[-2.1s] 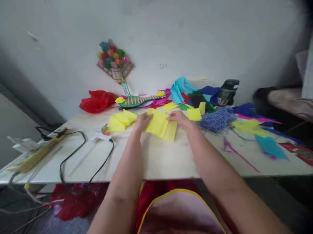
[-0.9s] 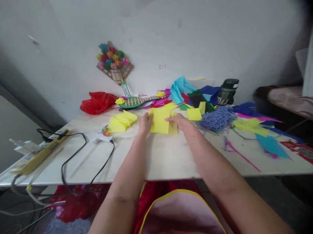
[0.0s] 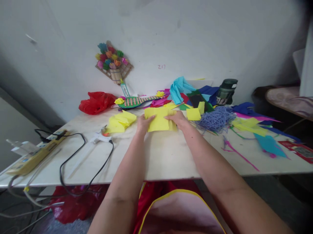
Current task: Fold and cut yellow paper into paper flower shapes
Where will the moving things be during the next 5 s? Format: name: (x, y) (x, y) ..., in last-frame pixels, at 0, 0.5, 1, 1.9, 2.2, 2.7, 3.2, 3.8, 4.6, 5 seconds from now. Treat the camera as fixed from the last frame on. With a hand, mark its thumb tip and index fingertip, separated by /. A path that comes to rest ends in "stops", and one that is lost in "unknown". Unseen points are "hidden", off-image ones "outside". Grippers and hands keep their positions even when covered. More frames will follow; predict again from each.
right hand: (164, 118)/(167, 114) (165, 118)/(166, 113) (173, 107)/(167, 112) (169, 114)/(173, 111) (170, 116)/(169, 115) (164, 117)/(165, 116) (163, 116)/(166, 117) (164, 115)/(165, 115) (164, 115)/(162, 114) (165, 115)/(167, 106)

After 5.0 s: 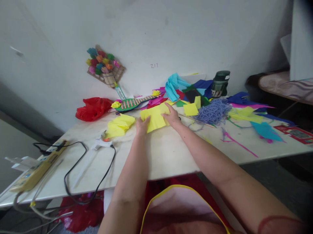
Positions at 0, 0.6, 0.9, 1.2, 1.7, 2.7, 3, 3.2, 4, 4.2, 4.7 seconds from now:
yellow paper sheet: (155, 118) (155, 123) (155, 124) (156, 126) (155, 125) (155, 126) (154, 126) (155, 127) (156, 125) stops
right hand: (162, 114)/(163, 104) (160, 121)/(161, 110) (161, 122)/(162, 112) (164, 121)/(164, 112) (151, 128)/(151, 123) (158, 129)/(156, 123) (156, 127)/(155, 120) (152, 127)/(153, 119) unknown

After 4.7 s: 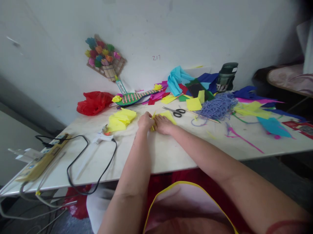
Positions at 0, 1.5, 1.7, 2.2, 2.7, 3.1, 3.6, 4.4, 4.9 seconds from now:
left hand: (151, 121)/(150, 117) (156, 123)/(154, 121) (156, 123)/(154, 121) (155, 125)/(153, 121) (155, 126)/(151, 119) (155, 124)/(153, 123) (156, 123)/(154, 121) (151, 123)/(151, 120) (152, 122)/(152, 120)
right hand: (153, 125)/(154, 118) (158, 126)/(157, 110) (162, 117)/(159, 108) (155, 125)/(154, 119) (156, 128)/(154, 119) (156, 128)/(155, 119) (156, 128)/(156, 118) (157, 122)/(155, 119) (157, 127)/(156, 119)

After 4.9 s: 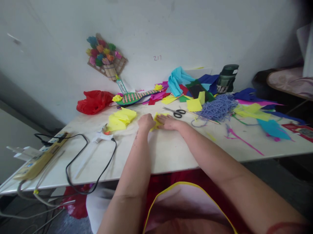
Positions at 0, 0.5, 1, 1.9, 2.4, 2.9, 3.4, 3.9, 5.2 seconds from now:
yellow paper sheet: (157, 122) (158, 119) (160, 120) (159, 123) (159, 120) (156, 111) (151, 106) (154, 108) (151, 111)
left hand: (152, 122)/(152, 120) (156, 124)/(156, 121) (157, 123)/(157, 122) (159, 121)/(154, 122) (158, 119)/(153, 116) (156, 113)/(154, 114) (152, 107)/(151, 107) (152, 107)/(152, 105) (149, 109)/(148, 108)
right hand: (157, 127)/(156, 119) (157, 127)/(157, 118) (158, 129)/(160, 113) (159, 129)/(158, 117) (159, 128)/(158, 116) (159, 115)/(160, 106) (157, 113)/(157, 117) (155, 115)/(158, 117) (176, 116)/(176, 113)

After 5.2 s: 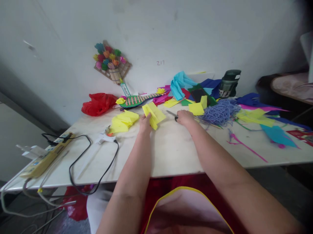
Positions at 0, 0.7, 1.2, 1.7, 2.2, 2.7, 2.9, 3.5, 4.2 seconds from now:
yellow paper sheet: (154, 114) (147, 113) (145, 113) (143, 114) (145, 115) stops
black-handled scissors: (175, 116) (170, 114) (168, 115) (168, 119) (161, 123) stops
left hand: (151, 112)/(151, 111) (144, 112)/(143, 110) (141, 112)/(139, 110) (140, 113)/(138, 111) (142, 114)/(141, 112) stops
right hand: (178, 120)/(178, 116) (169, 116)/(169, 111) (168, 115)/(168, 119) (168, 120)/(168, 124) (160, 123)/(161, 126) stops

